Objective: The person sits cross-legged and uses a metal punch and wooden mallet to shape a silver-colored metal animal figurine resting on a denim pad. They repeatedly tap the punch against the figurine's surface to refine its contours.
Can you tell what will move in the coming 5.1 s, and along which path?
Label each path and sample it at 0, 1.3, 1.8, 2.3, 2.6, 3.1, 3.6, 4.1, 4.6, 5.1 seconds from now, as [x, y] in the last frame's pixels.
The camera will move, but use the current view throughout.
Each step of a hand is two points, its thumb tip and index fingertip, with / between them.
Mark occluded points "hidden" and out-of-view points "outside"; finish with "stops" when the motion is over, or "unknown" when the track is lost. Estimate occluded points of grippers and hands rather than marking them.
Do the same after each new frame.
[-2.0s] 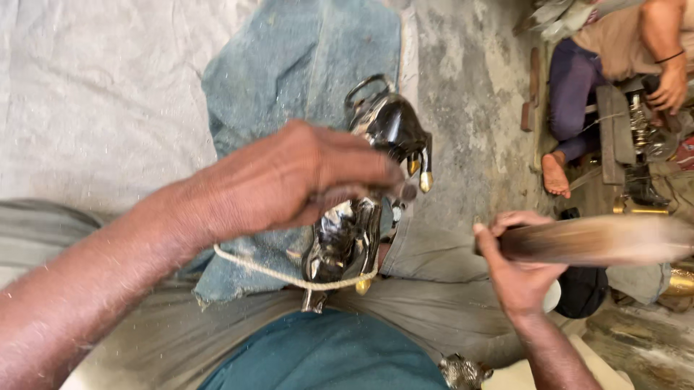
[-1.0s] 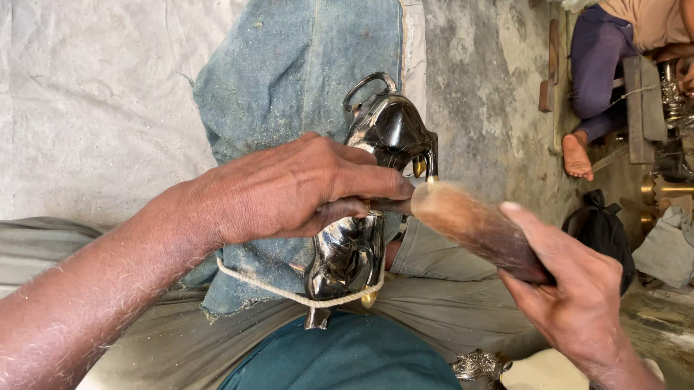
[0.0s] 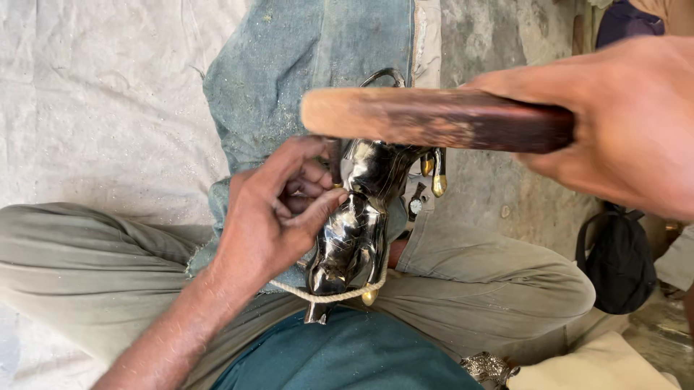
wooden mallet stick: [439, 119] [553, 77] [483, 213] [483, 240] [551, 252] [525, 127] [519, 76] [410, 108] [407, 86] [556, 110]
metal punch: [335, 163] [345, 153] [399, 171] [408, 199] [407, 205] [374, 162] [340, 151] [325, 151] [321, 155] [298, 152]
left hand: [340, 196]/[333, 146] [352, 186]/[351, 137] [366, 193]/[407, 165] [362, 193]/[432, 191] [370, 197]/[422, 196] [351, 192]/[377, 151] [338, 196]/[341, 140] [334, 192]/[328, 143] [331, 197]/[320, 146] [328, 185]/[302, 156]
right hand: [519, 145]/[468, 89] [518, 119]/[535, 50] [459, 271]/[471, 239] [450, 281]/[467, 260] [450, 276]/[463, 259] [479, 200]/[483, 150] [491, 124]/[497, 61] [473, 136]/[429, 86] [469, 131]/[433, 86] [493, 80]/[511, 85]

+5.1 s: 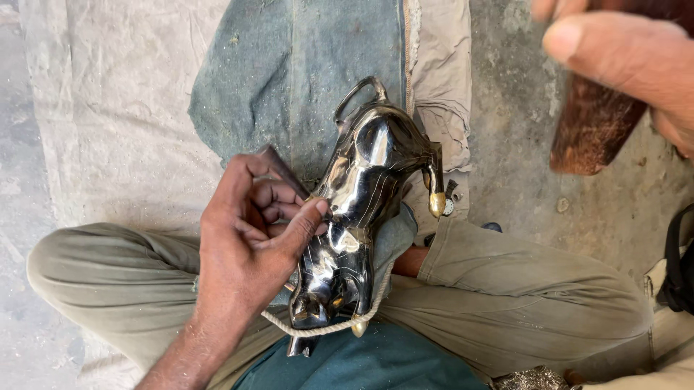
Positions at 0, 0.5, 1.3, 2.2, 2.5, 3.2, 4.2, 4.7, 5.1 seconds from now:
wooden mallet stick: [602, 97] [365, 23] [395, 61] [536, 125] [502, 201] [495, 246] [666, 121] [394, 31] [465, 94]
metal punch: [285, 173] [286, 181] [311, 168] [382, 177] [406, 204] [413, 233] [301, 192] [295, 190] [331, 168]
left hand: [320, 205]/[291, 177] [320, 208]/[290, 184] [332, 211]/[315, 177] [362, 213]/[386, 167] [368, 220]/[404, 198] [371, 215]/[436, 228] [331, 219]/[299, 202] [330, 215]/[298, 200] [350, 215]/[333, 176]
right hand: [512, 68]/[542, 69] [478, 119]/[444, 78] [495, 117]/[450, 63] [520, 211]/[529, 187] [501, 266]/[515, 227] [471, 278]/[487, 258] [536, 214]/[563, 147] [514, 107]/[442, 27] [555, 111]/[500, 58]

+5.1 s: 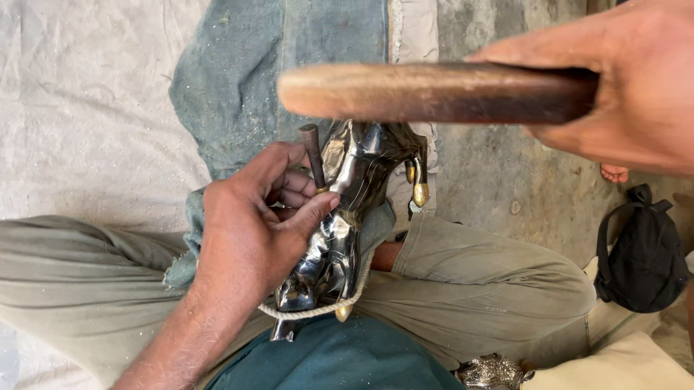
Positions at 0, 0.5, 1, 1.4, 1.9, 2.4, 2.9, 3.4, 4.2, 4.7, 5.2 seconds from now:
wooden mallet stick: [439, 93] [484, 68] [538, 81] [518, 130] [576, 253] [487, 217] [476, 229] [492, 228] [424, 196] [417, 181] [443, 201]
metal punch: [314, 157] [345, 158] [342, 163] [369, 177] [391, 226] [391, 214] [388, 229] [273, 180] [281, 222] [219, 198] [316, 192]
silver metal animal figurine: [340, 209] [340, 209] [340, 209] [340, 209] [340, 209] [340, 209] [340, 209] [340, 209] [344, 146] [335, 154] [358, 176]
white rope: [314, 312] [314, 312] [314, 312] [314, 312] [314, 312] [314, 312] [314, 312] [314, 312] [345, 252] [307, 206] [357, 206]
left hand: [332, 203]/[316, 165] [340, 207]/[342, 153] [340, 207]/[341, 153] [353, 217]/[371, 168] [347, 230]/[397, 218] [341, 209]/[389, 212] [335, 212]/[396, 219] [271, 213]/[283, 184] [313, 218]/[298, 173] [283, 199]/[253, 169] [323, 205]/[303, 202]
right hand: [514, 111]/[469, 63] [532, 156]/[507, 107] [520, 172]/[507, 142] [515, 222]/[522, 196] [478, 255]/[500, 239] [471, 241]/[483, 230] [474, 240]/[500, 219] [411, 273]/[420, 255] [362, 236]/[373, 212] [347, 228]/[363, 211] [385, 240]/[396, 232]

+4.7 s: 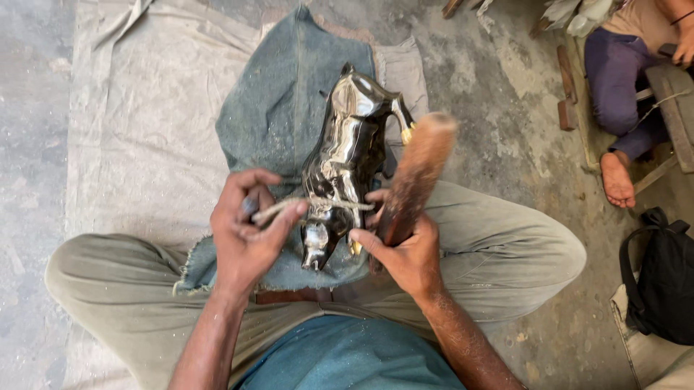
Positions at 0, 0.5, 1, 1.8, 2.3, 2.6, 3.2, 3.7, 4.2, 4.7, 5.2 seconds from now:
wooden mallet stick: [412, 190] [438, 208] [414, 220] [494, 101] [337, 62] [332, 102] [448, 38] [513, 87] [481, 184] [542, 136] [475, 146]
metal punch: [250, 206] [329, 205] [289, 183] [312, 164] [310, 170] [314, 169] [325, 158] [368, 156] [388, 156] [386, 162] [375, 154]
silver metal animal figurine: [342, 168] [363, 188] [351, 193] [363, 184] stops
white rope: [320, 202] [362, 208] [343, 209] [362, 196] stops
left hand: [301, 206]/[277, 183] [334, 215]/[317, 214] [291, 192]/[288, 170] [334, 180]/[313, 153] [334, 187]/[305, 162] [342, 191]/[315, 170] [348, 186]/[324, 156] [361, 186]/[358, 167] [370, 187]/[390, 149] [364, 188]/[395, 148] [367, 183]/[385, 142]
right hand: [356, 235]/[368, 218] [391, 246]/[399, 238] [382, 253]/[389, 249] [452, 179]/[452, 136] [412, 85]/[372, 29] [407, 89]/[369, 56] [449, 84]/[451, 68] [473, 152]/[476, 120] [483, 235]/[492, 202] [500, 210]/[509, 173] [497, 187]/[499, 152]

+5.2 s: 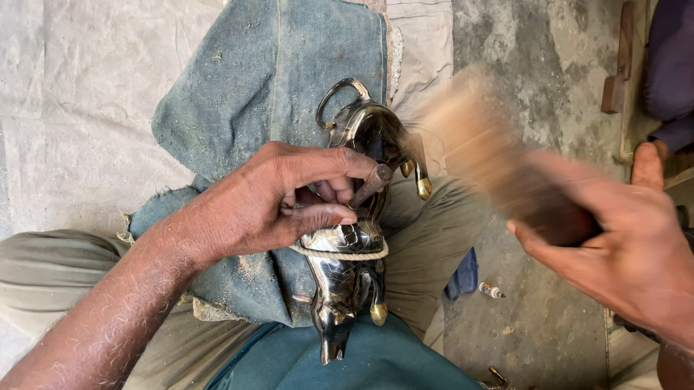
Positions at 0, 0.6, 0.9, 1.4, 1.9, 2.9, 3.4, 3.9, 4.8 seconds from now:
wooden mallet stick: [504, 168] [566, 166] [508, 155] [523, 43] [384, 61] outside [528, 16] [497, 80] [485, 194]
metal punch: [371, 186] [381, 201] [361, 189] [312, 166] [301, 172] [277, 194] [268, 176] [285, 113] [407, 147]
left hand: [357, 223]/[385, 173] [351, 221]/[395, 186] [349, 223]/[373, 173] [328, 208]/[310, 154] [326, 211]/[300, 172] [316, 216]/[283, 207] [304, 203]/[284, 185] [314, 158]/[297, 117] [380, 160]/[421, 131]
right hand: [523, 226]/[534, 183] [515, 237]/[530, 195] [546, 193]/[541, 163] [488, 110]/[471, 52] [464, 110]/[432, 59] [450, 107]/[423, 48] [493, 69]/[507, 40] [465, 189]/[476, 111] [434, 236]/[457, 216]

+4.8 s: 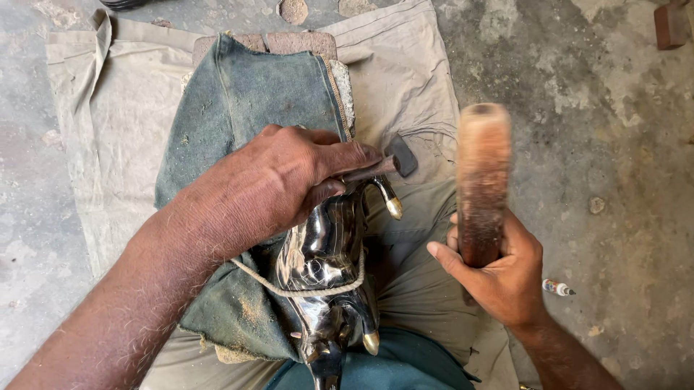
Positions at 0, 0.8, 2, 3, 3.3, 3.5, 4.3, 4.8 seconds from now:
wooden mallet stick: [483, 193] [542, 78] [480, 141] [432, 83] [347, 53] [337, 104] [514, 77] [575, 179]
metal punch: [369, 171] [307, 143] [363, 161] [292, 164] [292, 155] [296, 161] [347, 154] [384, 191]
left hand: [344, 190]/[381, 152] [318, 180]/[303, 133] [341, 185]/[362, 150] [316, 184]/[285, 150] [318, 185]/[284, 139] [320, 184]/[288, 147] [341, 184]/[344, 138] [334, 188]/[398, 174]
right hand: [438, 247]/[458, 222] [479, 143]/[497, 104] [463, 220]/[485, 206] [490, 151]/[486, 67] [457, 103]/[433, 6] [414, 128]/[361, 63] [499, 179]/[523, 140] [470, 221]/[488, 216]

